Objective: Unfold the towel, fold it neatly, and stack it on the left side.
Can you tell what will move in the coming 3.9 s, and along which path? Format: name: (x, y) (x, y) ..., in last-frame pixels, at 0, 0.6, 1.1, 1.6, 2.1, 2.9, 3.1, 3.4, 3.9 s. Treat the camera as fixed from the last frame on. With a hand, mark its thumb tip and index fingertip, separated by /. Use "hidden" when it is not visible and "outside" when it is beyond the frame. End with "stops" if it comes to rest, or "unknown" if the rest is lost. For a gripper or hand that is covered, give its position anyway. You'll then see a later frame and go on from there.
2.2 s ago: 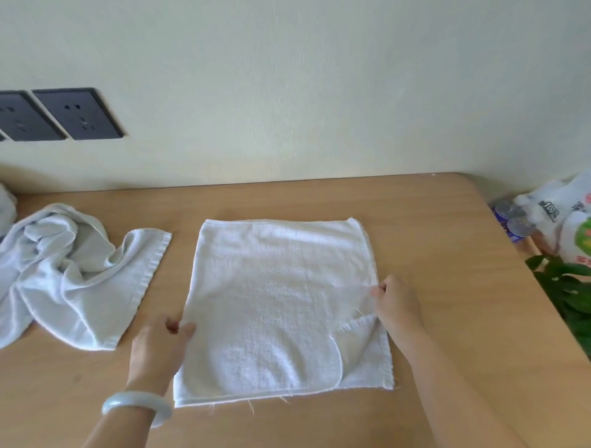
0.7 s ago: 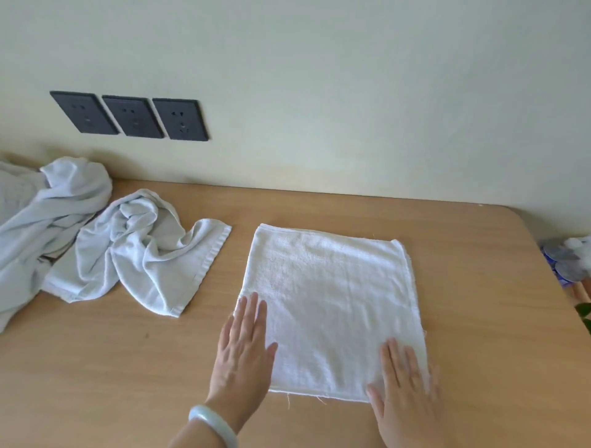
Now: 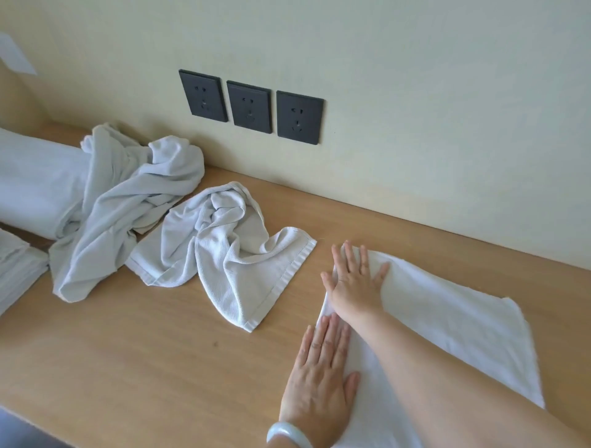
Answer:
white towel with frayed threads: (429, 356) (422, 372) (427, 377) (436, 379) outside (408, 435) (405, 432) (407, 431) (406, 427)
left hand: (353, 373)/(339, 329) (361, 358)/(359, 319) (356, 379)/(354, 337) (291, 426)/(341, 396) outside (315, 332)/(314, 354) (308, 327)/(306, 348) (319, 335)/(307, 329) (349, 404)/(336, 353)
right hand: (325, 269)/(336, 244) (507, 319)/(530, 306) (505, 433)/(519, 401) outside outside (521, 398)/(518, 419) (521, 396)/(517, 385) (519, 414)/(532, 415) (436, 416)/(454, 386)

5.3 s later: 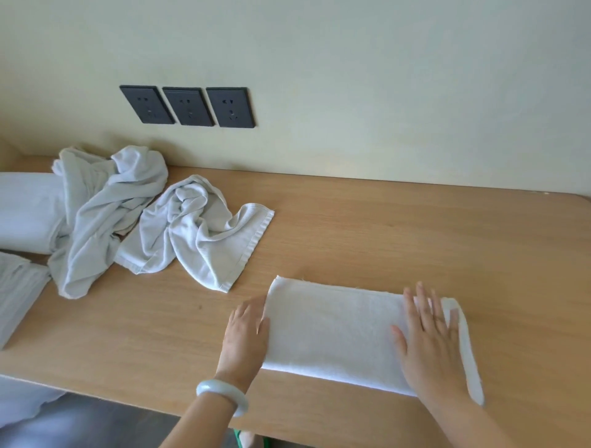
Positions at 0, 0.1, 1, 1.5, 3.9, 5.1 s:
left hand: (265, 317)/(268, 297) (260, 340)/(262, 338) (272, 336)/(268, 318) (311, 319)/(303, 288) unknown
right hand: (396, 324)/(411, 293) (347, 334)/(351, 297) (284, 311)/(290, 280) (419, 325)/(424, 301) unknown

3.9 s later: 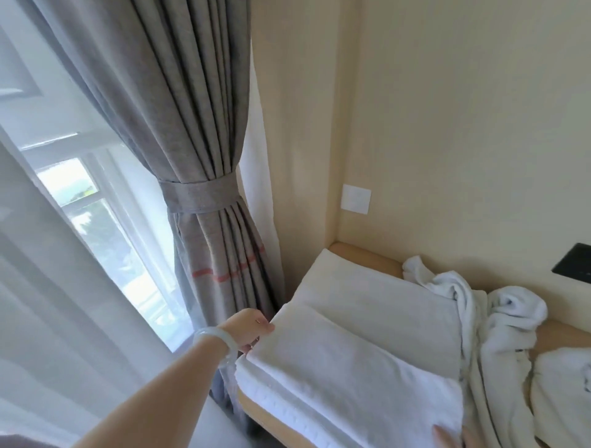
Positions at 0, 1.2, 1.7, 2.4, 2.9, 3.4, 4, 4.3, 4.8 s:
white towel with frayed threads: hidden hidden (364, 393) (361, 391) (343, 380) (342, 386) (340, 386) (339, 390) (303, 365)

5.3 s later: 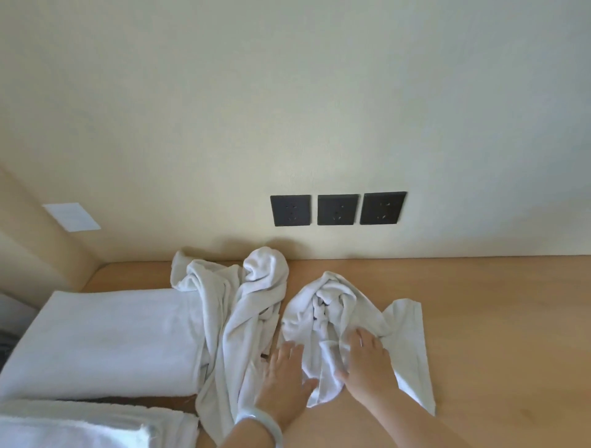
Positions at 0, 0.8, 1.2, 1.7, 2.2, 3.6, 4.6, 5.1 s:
white towel with ribbed hem: (349, 333) (414, 336) (503, 362) (519, 387) (553, 362) (523, 379) outside outside
left hand: (315, 374)/(302, 340) (354, 359)/(375, 313) (456, 392)/(465, 351) (449, 349)/(439, 325) (470, 296)/(462, 298) (432, 412)/(403, 409) outside outside
right hand: (333, 385)/(350, 355) (481, 383)/(500, 395) outside outside outside outside outside outside

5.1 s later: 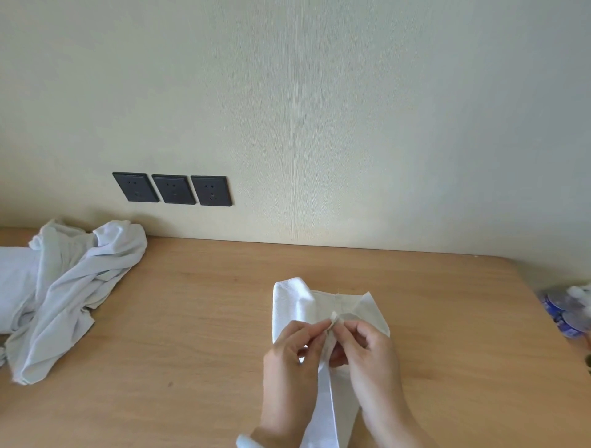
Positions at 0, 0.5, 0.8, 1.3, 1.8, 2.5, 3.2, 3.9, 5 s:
white towel with ribbed hem: (328, 349) (327, 349) (327, 323) (348, 293) (310, 290) (304, 341) (304, 343) (306, 334) (310, 313)
left hand: (325, 336)/(337, 323) (328, 335)/(342, 327) (307, 332)/(312, 325) (218, 278)/(228, 270) (207, 213)/(222, 209) (215, 433)/(218, 418) (283, 390)/(278, 357) (267, 329)/(261, 311) (281, 322)/(279, 294)
right hand: (335, 323)/(330, 338) (336, 319)/(329, 336) (371, 261)/(363, 270) (460, 214)/(456, 225) (422, 214)/(419, 219) (387, 411)/(386, 410) (320, 379)/(326, 356) (352, 314)/(366, 303) (245, 270)/(253, 267)

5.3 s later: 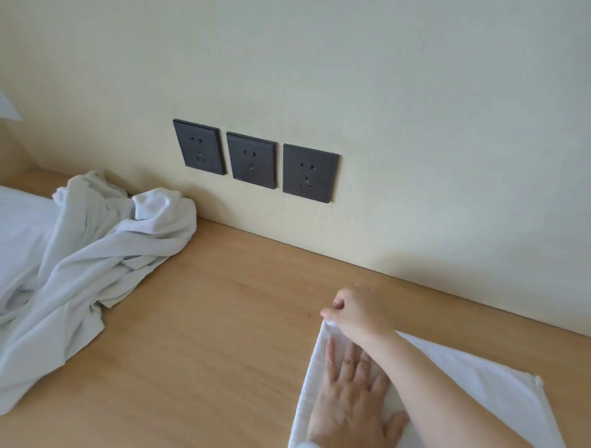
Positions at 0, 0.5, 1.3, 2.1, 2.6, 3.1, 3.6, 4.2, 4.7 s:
white towel with ribbed hem: (429, 411) (426, 414) outside outside outside outside outside outside outside
left hand: (402, 403)/(385, 341) (399, 412)/(386, 348) outside outside outside outside outside outside outside
right hand: (322, 305)/(335, 313) (314, 305)/(327, 288) (305, 365)/(320, 321) (278, 443)/(305, 373) (290, 445)/(315, 373) outside outside outside outside

